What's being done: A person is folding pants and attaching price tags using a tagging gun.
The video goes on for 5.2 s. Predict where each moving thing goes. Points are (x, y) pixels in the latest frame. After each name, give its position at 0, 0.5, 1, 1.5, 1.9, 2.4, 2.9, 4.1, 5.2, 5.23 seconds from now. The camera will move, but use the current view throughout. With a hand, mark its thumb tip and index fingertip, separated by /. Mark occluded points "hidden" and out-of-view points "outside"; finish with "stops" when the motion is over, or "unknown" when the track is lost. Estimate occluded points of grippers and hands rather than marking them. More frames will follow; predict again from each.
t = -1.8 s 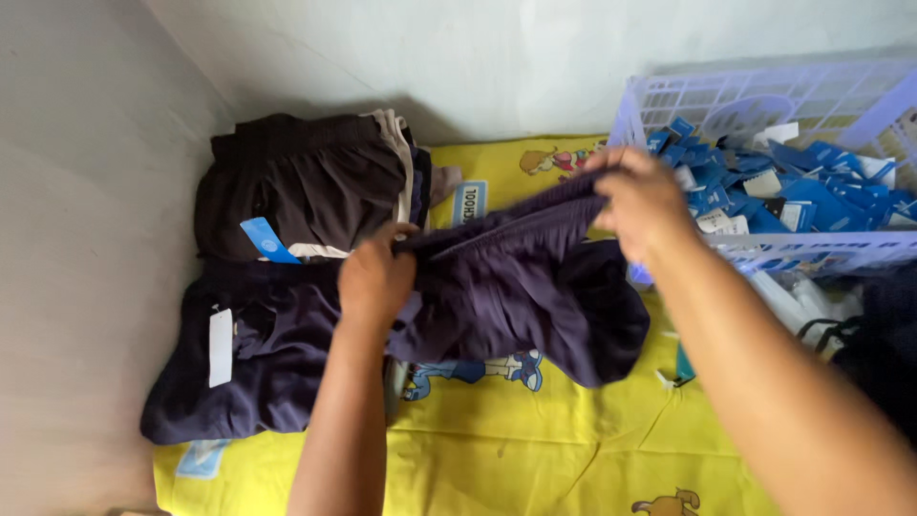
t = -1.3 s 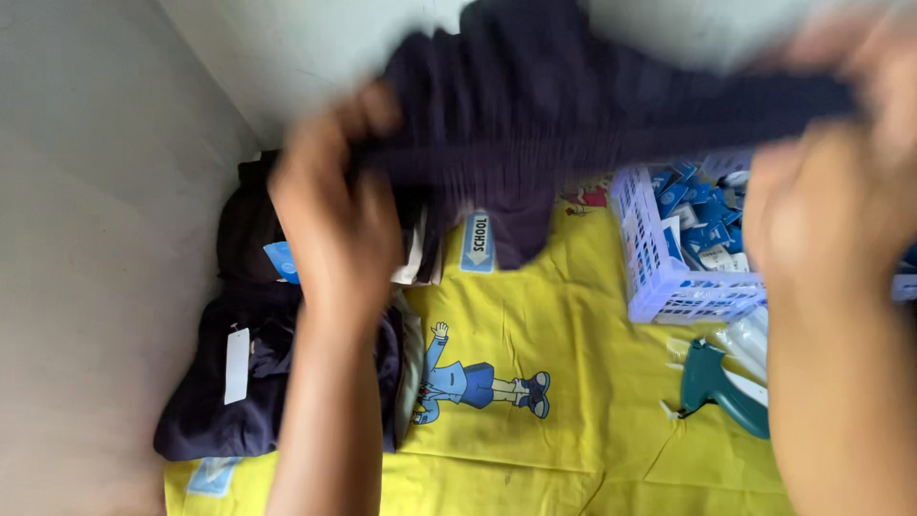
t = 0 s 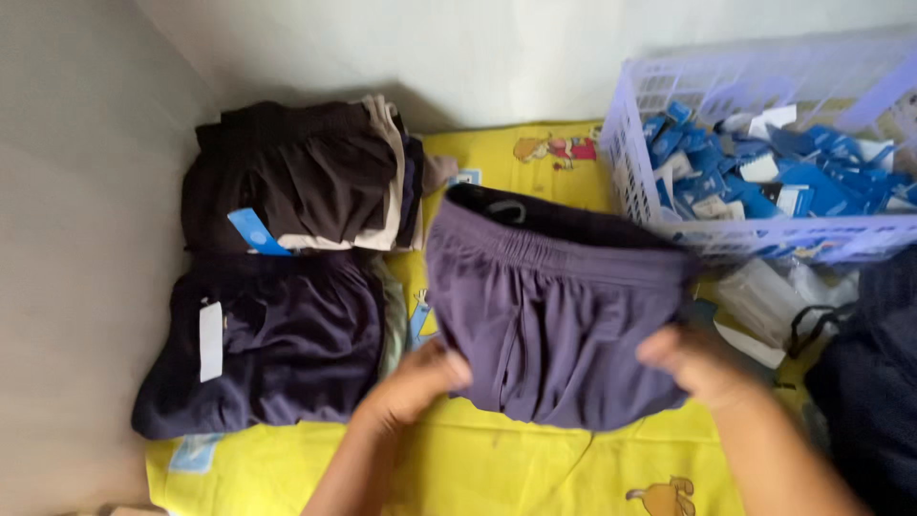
dark purple pants: (556, 315) (575, 344) (548, 337) (520, 333) (533, 261) (538, 355) (518, 121) (536, 349) (546, 94) (548, 112)
left hand: (461, 366)/(479, 342) (369, 396)/(371, 337) (320, 325)/(314, 304) (401, 305)/(396, 284) (395, 331)/(380, 307) (431, 292)/(438, 264) (364, 233)/(293, 146) (459, 305)/(436, 285) (174, 130)/(253, 112) (236, 187)/(308, 172)
right hand: (674, 369)/(669, 370) (779, 361)/(787, 332) (774, 335)/(759, 285) (643, 312)/(630, 285) (792, 314)/(804, 279) (644, 289)/(640, 266) (754, 155)/(759, 60) (603, 315)/(622, 290) (745, 281)/(828, 204) (736, 334)/(797, 242)

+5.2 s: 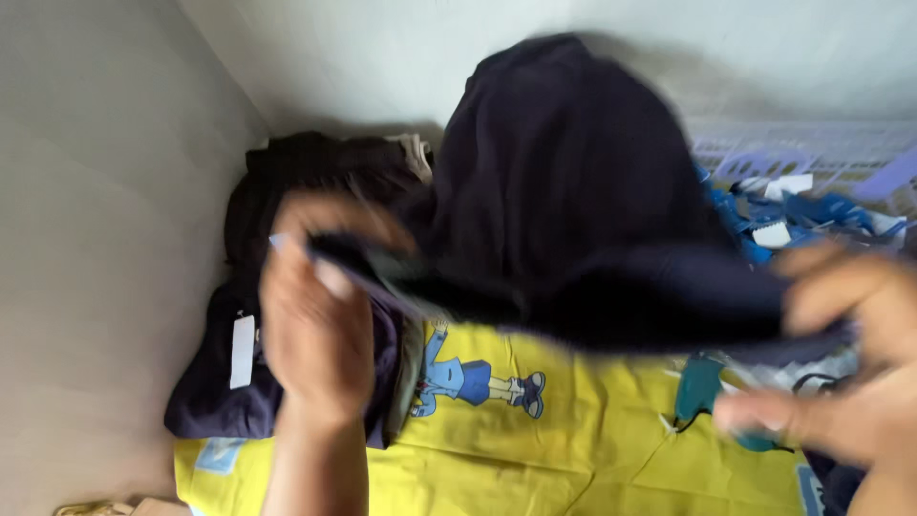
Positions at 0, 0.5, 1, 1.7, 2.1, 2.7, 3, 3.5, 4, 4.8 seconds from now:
dark purple pants: (573, 215) (539, 339) (538, 362) (531, 374) (522, 337) (534, 331) stops
left hand: (339, 287)/(378, 258) (433, 492)/(440, 472) outside (447, 313)/(440, 312) (479, 302)/(470, 274) (507, 359)/(489, 340) (474, 339)/(475, 334) (488, 349)/(487, 336) (483, 340)/(485, 337) (484, 347)/(472, 329)
right hand: (728, 411)/(786, 335) outside/(644, 491) outside/(659, 505) (591, 322)/(614, 305) (549, 305)/(562, 263) (527, 352)/(526, 318) (519, 342)/(521, 323) (499, 344)/(496, 334) (511, 338)/(503, 334) (501, 349)/(499, 342)

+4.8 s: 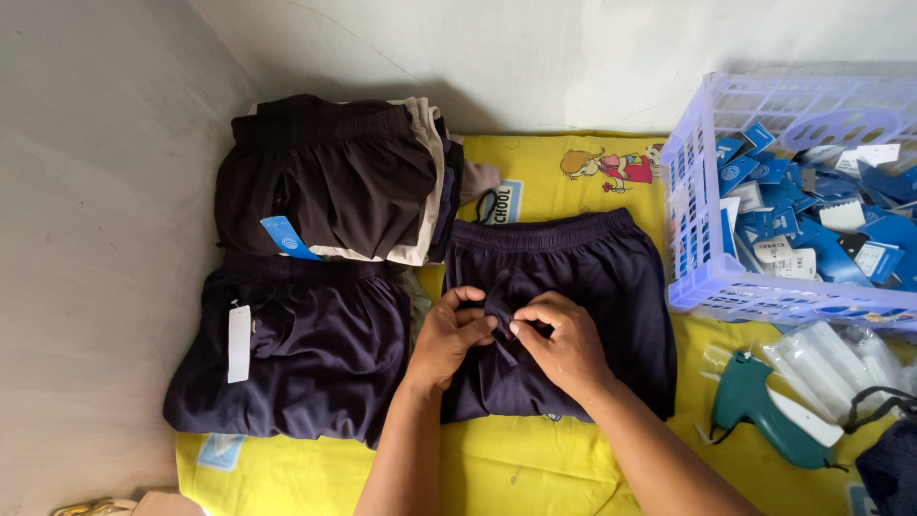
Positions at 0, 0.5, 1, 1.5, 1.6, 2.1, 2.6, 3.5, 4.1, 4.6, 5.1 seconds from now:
blue price tag: hidden hidden hidden hidden hidden hidden (752, 212) (778, 182) (540, 323) (522, 322) (527, 318)
left hand: (498, 328)/(485, 307) (509, 322)/(514, 295) (519, 319)/(521, 316) (521, 325)/(518, 322) (519, 324)/(518, 323) (520, 323)/(519, 320) (509, 321)/(513, 323) (500, 311)/(505, 319) (506, 311)/(511, 314) (498, 311)/(499, 320) (508, 330)/(506, 317)
right hand: (516, 331)/(514, 324) (528, 319)/(527, 320) (529, 322)/(532, 320) (758, 243)/(773, 237) (748, 250)/(770, 239) (748, 252)/(742, 237) (769, 241)/(742, 238) (769, 220)/(780, 209) (532, 337)/(534, 331) (514, 341)/(510, 326) (516, 334)/(512, 317)

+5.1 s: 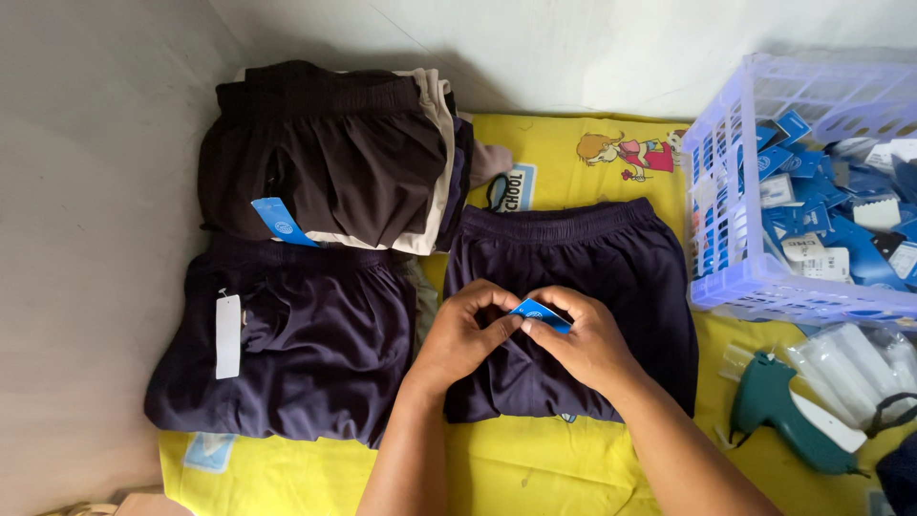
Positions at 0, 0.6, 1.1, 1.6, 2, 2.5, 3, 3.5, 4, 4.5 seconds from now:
left hand: (522, 328)/(519, 314) (513, 316)/(517, 314) (511, 314)/(516, 312) (518, 314)/(518, 313) (519, 309)/(515, 314) (522, 311)/(524, 303) (515, 311)/(518, 317) (517, 316)/(520, 322) (527, 327)/(526, 312) (525, 326)/(523, 315)
right hand: (527, 332)/(524, 313) (545, 329)/(547, 340) (534, 333)/(530, 324) (546, 328)/(540, 326) (530, 337)/(528, 323) (539, 324)/(539, 309) (539, 316)/(541, 314) (539, 323)/(546, 332) (531, 317)/(540, 325) (692, 378)/(685, 352)

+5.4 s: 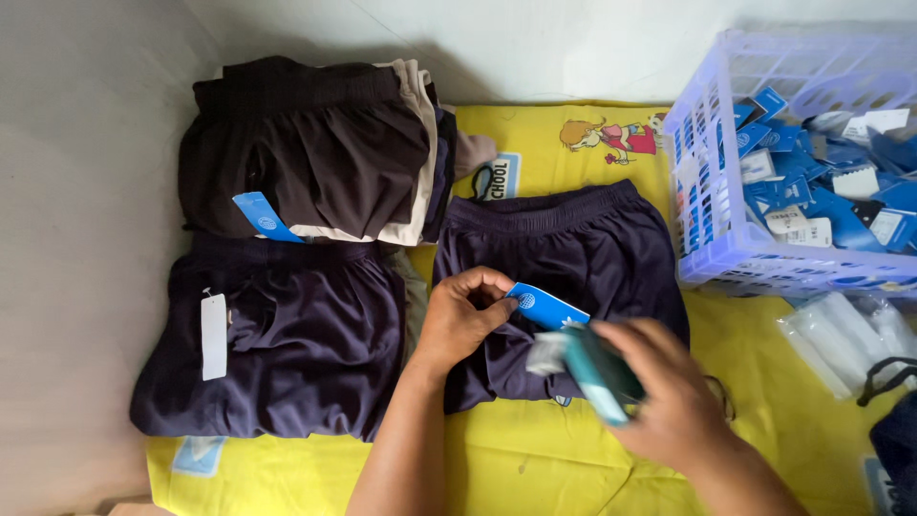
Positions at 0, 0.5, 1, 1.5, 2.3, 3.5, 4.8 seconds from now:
teal tagging gun: (599, 373) (548, 348) (544, 348) (543, 346) (550, 341) (556, 338) (557, 337)
left hand: (517, 312)/(516, 302) (518, 308)/(517, 302) (521, 310)/(520, 303) (517, 315)/(523, 311) (510, 327)/(539, 299) (506, 330)/(543, 301) (535, 318)/(541, 295)
right hand: (611, 395)/(607, 335) (558, 362)/(555, 327) (556, 362)/(552, 329) (559, 357)/(555, 332) (558, 347)/(562, 325) (564, 345)/(565, 321) (570, 347)/(569, 327)

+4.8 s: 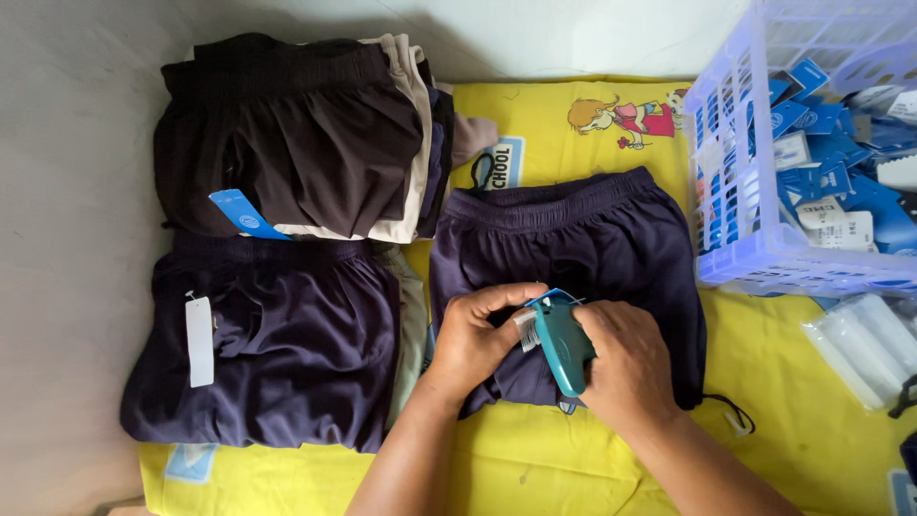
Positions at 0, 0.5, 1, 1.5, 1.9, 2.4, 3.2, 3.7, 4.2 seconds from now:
dark purple pants: (567, 292) (570, 289) (569, 293) (569, 295) (567, 297) (579, 316) (319, 329) (273, 346) (235, 365)
blue price tag: (556, 298) (558, 303) (566, 313) (555, 308) (552, 307) (569, 321) (259, 329) (239, 367) (176, 374)
teal tagging gun: (563, 345) (588, 363) (731, 373) (810, 384) (816, 393) (816, 393) (816, 393) hidden hidden
left hand: (539, 322)/(547, 298) (531, 308)/(534, 285) (534, 309)/(540, 292) (473, 299)/(424, 257) (490, 299)/(453, 309) (496, 332)/(496, 285) (144, 345)/(167, 260) (155, 376)/(154, 348) (176, 481)/(271, 460)
right hand: (577, 352)/(576, 331) (599, 371)/(595, 352) (707, 389)/(720, 357) (814, 426)/(843, 369) (656, 315)/(684, 314) (670, 327)/(674, 287) (458, 361)/(464, 278) (342, 399)/(350, 350) (292, 371)/(290, 340)

